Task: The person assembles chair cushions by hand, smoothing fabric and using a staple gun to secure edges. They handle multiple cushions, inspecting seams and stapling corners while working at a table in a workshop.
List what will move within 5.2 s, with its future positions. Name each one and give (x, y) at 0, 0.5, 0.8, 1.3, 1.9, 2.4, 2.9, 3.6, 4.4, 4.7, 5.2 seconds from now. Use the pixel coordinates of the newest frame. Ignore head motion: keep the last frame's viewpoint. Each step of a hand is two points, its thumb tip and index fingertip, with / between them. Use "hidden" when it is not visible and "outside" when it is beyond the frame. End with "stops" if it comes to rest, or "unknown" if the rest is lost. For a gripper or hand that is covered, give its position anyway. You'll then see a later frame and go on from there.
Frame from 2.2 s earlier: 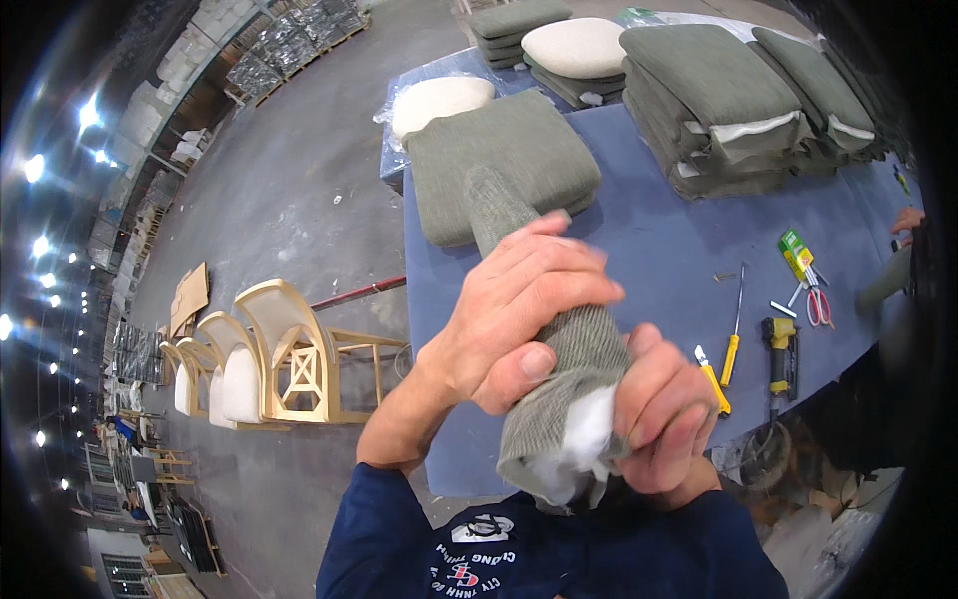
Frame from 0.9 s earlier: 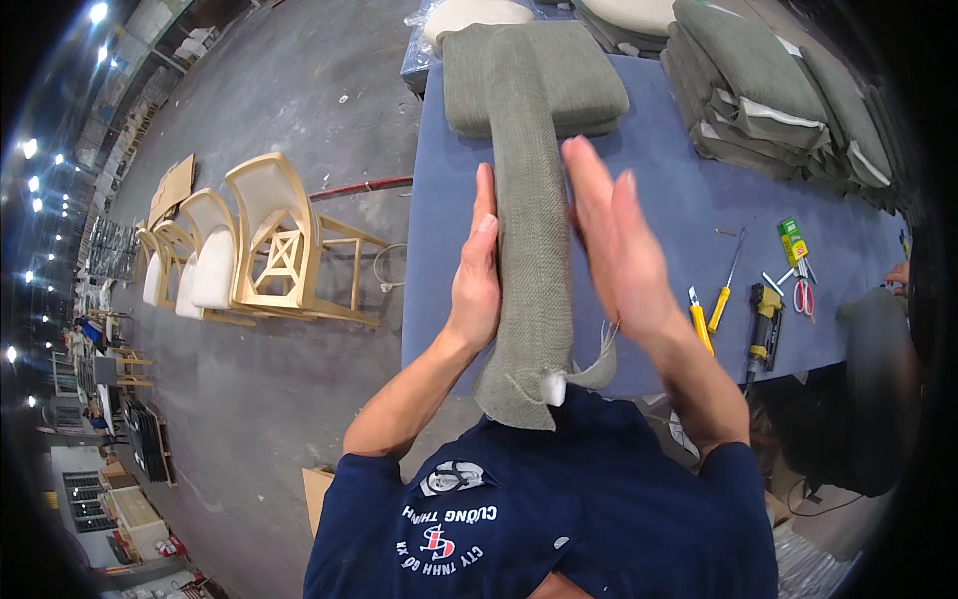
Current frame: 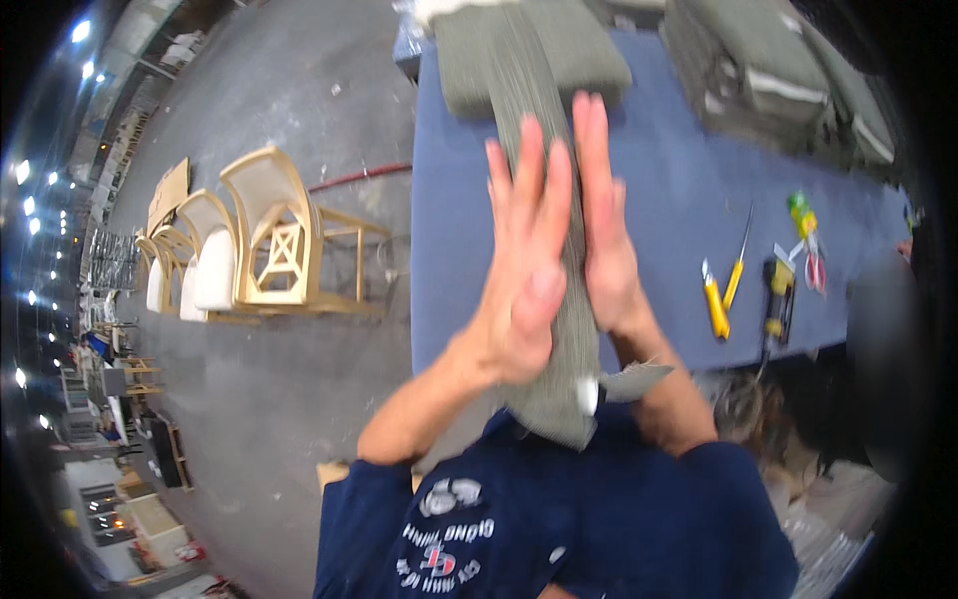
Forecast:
green fabric-covered seat cushion: (560, 232) (513, 232) (484, 227) (547, 202) (522, 219) (506, 176) (444, 169) (488, 136) (526, 116) (590, 149) (570, 149)
left hand: (554, 263)/(552, 130) (495, 335)/(486, 168) (467, 411)/(410, 284) (504, 171)/(494, 80) (402, 154)/(460, 85) (530, 201)/(443, 139) (589, 274)/(435, 238) (614, 246)/(516, 220) (638, 198)/(589, 170) (544, 267)/(533, 89) (608, 234)/(614, 139)
right hand: (604, 189)/(590, 108) (555, 203)/(558, 146) (551, 370)/(568, 235) (557, 219)/(573, 82) (632, 106)/(537, 56) (574, 124)/(506, 121) (614, 196)/(528, 251) (638, 351)/(583, 325) (654, 324)/(598, 329) (642, 353)/(606, 313) (613, 355)/(601, 317)

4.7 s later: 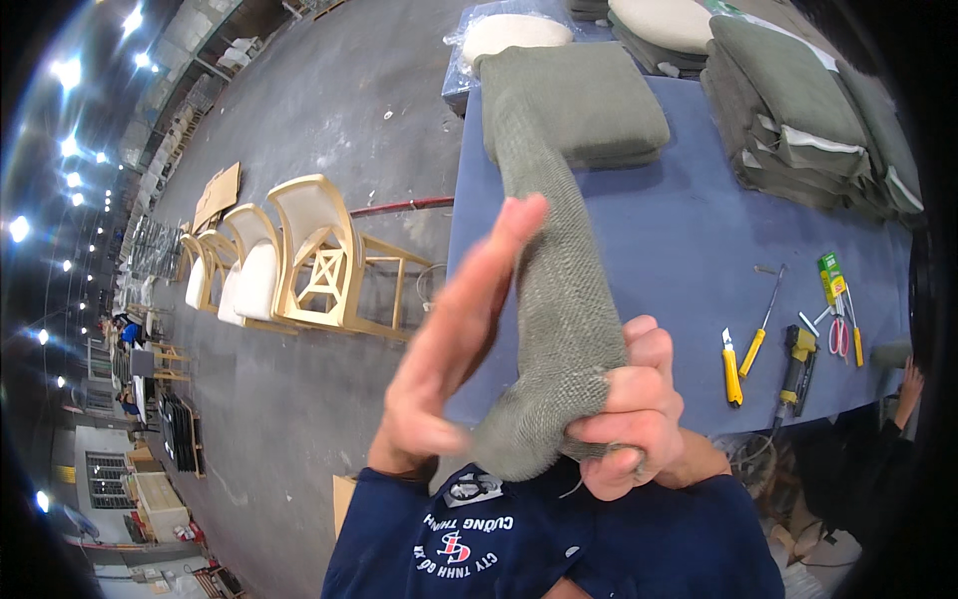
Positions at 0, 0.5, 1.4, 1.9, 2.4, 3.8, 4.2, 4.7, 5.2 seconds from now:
green fabric-covered seat cushion: (564, 292) (552, 281) (609, 278) (685, 258) (681, 243) (619, 292) (610, 307) (618, 309) (620, 306)
yellow and black staple gun: (798, 364) (798, 364) (798, 364) (810, 370) (790, 359) (783, 469) (725, 512) (712, 519) (712, 516)
left hand: (497, 408)/(510, 238) (569, 373)/(599, 269) (635, 362)/(655, 305) (693, 367)/(692, 312) (690, 344)/(706, 292) (669, 369)/(685, 317) (651, 382)/(679, 330) (631, 381)/(690, 338) (630, 375)/(694, 343)
right hand: (583, 474)/(566, 430) (560, 470)/(563, 432) (633, 504)/(610, 450) (795, 335)/(812, 322) (784, 359)/(808, 336) (743, 466)/(781, 401) (683, 520)/(739, 432) (696, 512)/(729, 441) (704, 503)/(722, 437)

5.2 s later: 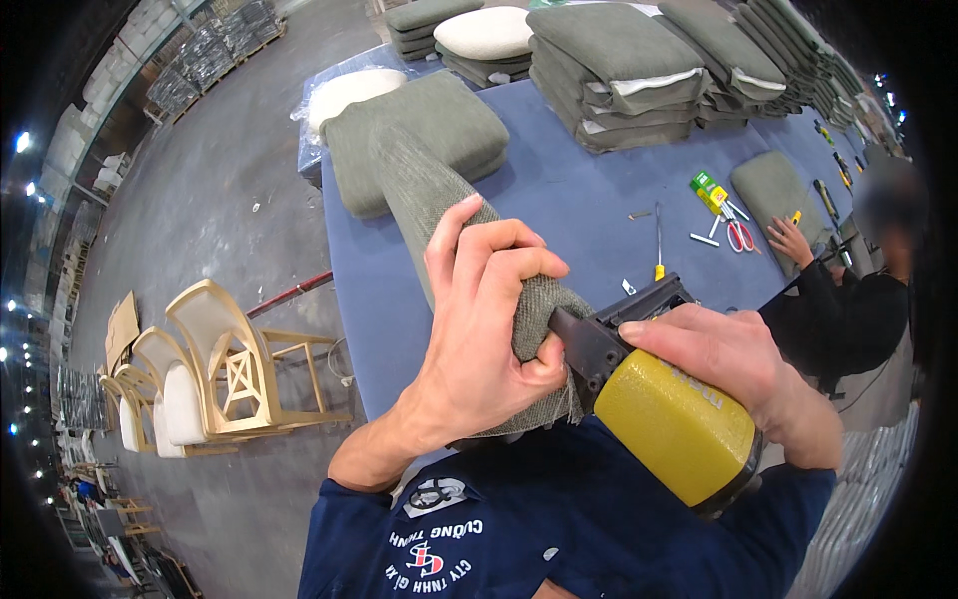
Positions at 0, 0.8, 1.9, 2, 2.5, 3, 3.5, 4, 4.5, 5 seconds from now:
green fabric-covered seat cushion: (479, 267) (508, 322) (477, 286) (477, 279) (441, 226) (366, 243) (317, 304) (307, 339) (521, 303) (535, 356)
yellow and black staple gun: (662, 401) (672, 413) (695, 297) (692, 289) stops
left hand: (520, 327)/(556, 264) (534, 316)/(551, 252) (440, 394)/(430, 349) (421, 391)/(411, 351) (303, 227)/(319, 221) (238, 256)/(281, 236) (276, 288)/(374, 246) (316, 350)/(360, 271) (407, 394)/(420, 386) (355, 310)/(399, 295)
right hand: (653, 402)/(622, 326) (666, 428)/(647, 320) (683, 309)/(687, 273) (678, 301)/(682, 267) (650, 292)/(668, 262) (559, 340)/(573, 306) (477, 275)/(488, 168) (346, 382)/(302, 278) (633, 335)/(596, 276) (677, 341)/(656, 328)

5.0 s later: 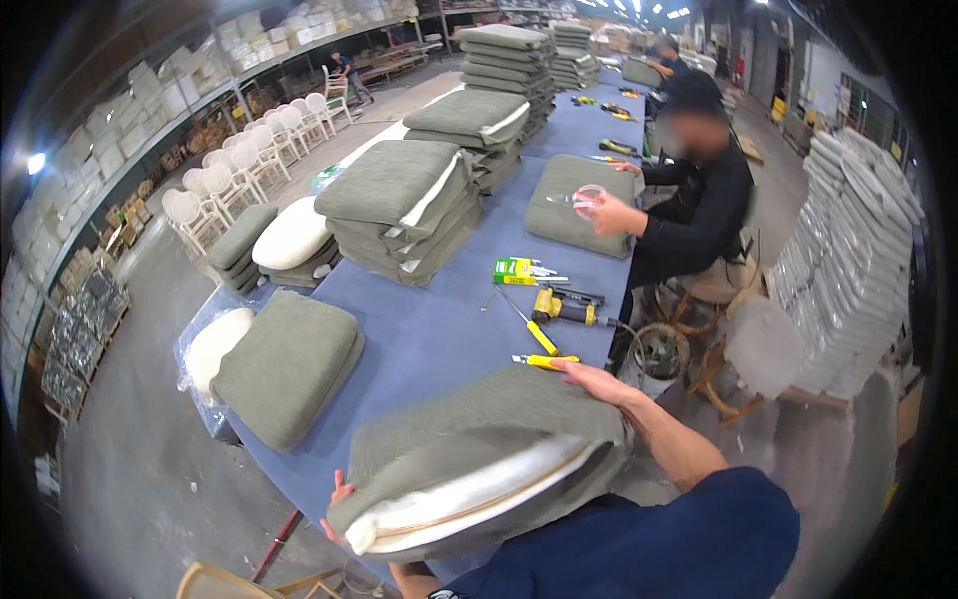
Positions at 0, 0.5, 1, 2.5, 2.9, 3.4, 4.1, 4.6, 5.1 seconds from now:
green fabric-covered seat cushion: (482, 457) (419, 452) (409, 450) (392, 454) (403, 458) (426, 440) (403, 430) (391, 436) (406, 411)
left hand: (331, 517)/(354, 486) (318, 429)/(394, 402) (279, 446)/(364, 417) (255, 413)/(319, 387) (346, 474)/(304, 378) (365, 477)/(337, 415) (406, 460)/(348, 411) (378, 417)/(338, 382) (415, 432)/(368, 404)
right hand: (571, 359)/(552, 366) (496, 504)/(471, 498) (500, 520)/(472, 511) (430, 435)/(402, 377) (381, 459)/(360, 343) (410, 425)/(393, 331) (412, 408)/(414, 295) (387, 409)/(385, 301) (448, 439)/(425, 344)

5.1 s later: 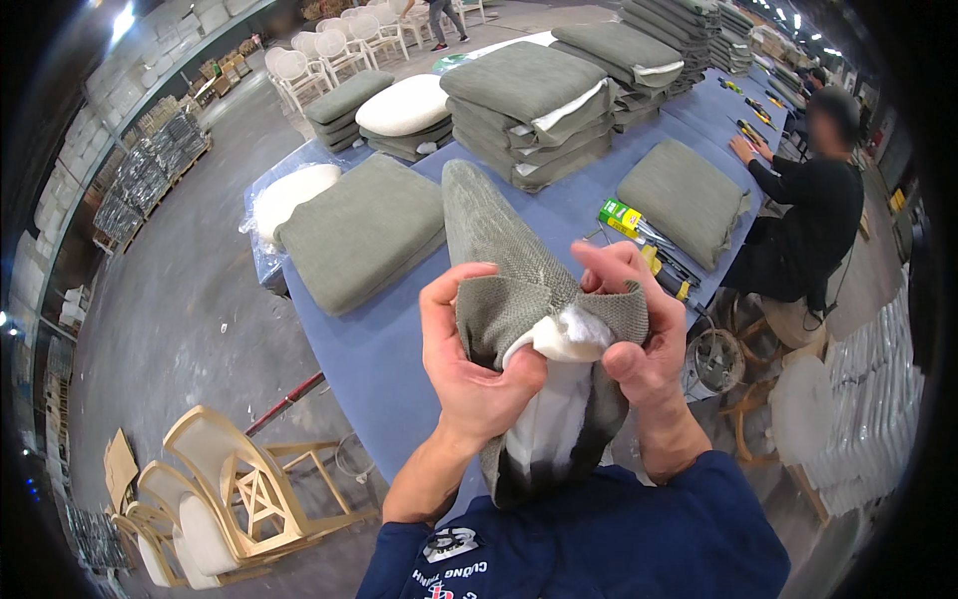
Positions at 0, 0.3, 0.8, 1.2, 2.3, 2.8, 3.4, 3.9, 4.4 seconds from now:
green fabric-covered seat cushion: (531, 314) (544, 303) (519, 308) (500, 345) (609, 290) (599, 293) (573, 341) (591, 359) (542, 418)
left hand: (526, 341)/(488, 291) (538, 344)/(514, 296) (459, 256)/(437, 216) (449, 304)/(450, 304) (608, 294)/(596, 226) (626, 270)/(602, 256) (599, 328)/(495, 256) (552, 357)/(466, 322) (368, 433)/(335, 398)
right hand: (575, 364)/(583, 245) (668, 330)/(589, 258) (545, 222)/(480, 207) (507, 260)/(483, 255) (657, 420)/(663, 301) (616, 401)/(647, 316) (555, 199)/(512, 187) (492, 245)/(452, 258) (412, 390)/(410, 408)

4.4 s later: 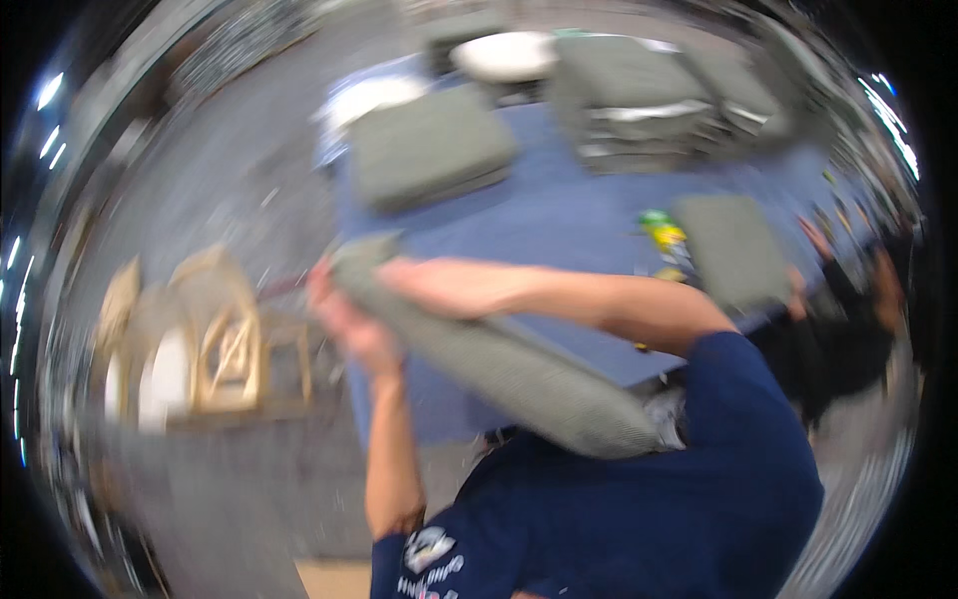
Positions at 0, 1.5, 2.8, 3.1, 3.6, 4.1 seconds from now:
green fabric-covered seat cushion: (494, 356) (434, 301) (430, 319) (430, 301) (438, 309) (459, 326)
left hand: (342, 300)/(330, 265) (328, 318)/(301, 252) (383, 361)/(322, 273) (408, 378)/(395, 314) (420, 351)/(433, 312) (423, 356)/(434, 318)
right hand: (392, 278)/(388, 300) (359, 214)/(350, 203) (355, 245)/(336, 227) (403, 210)/(356, 194) (453, 207)/(383, 189) (447, 268)/(424, 255)

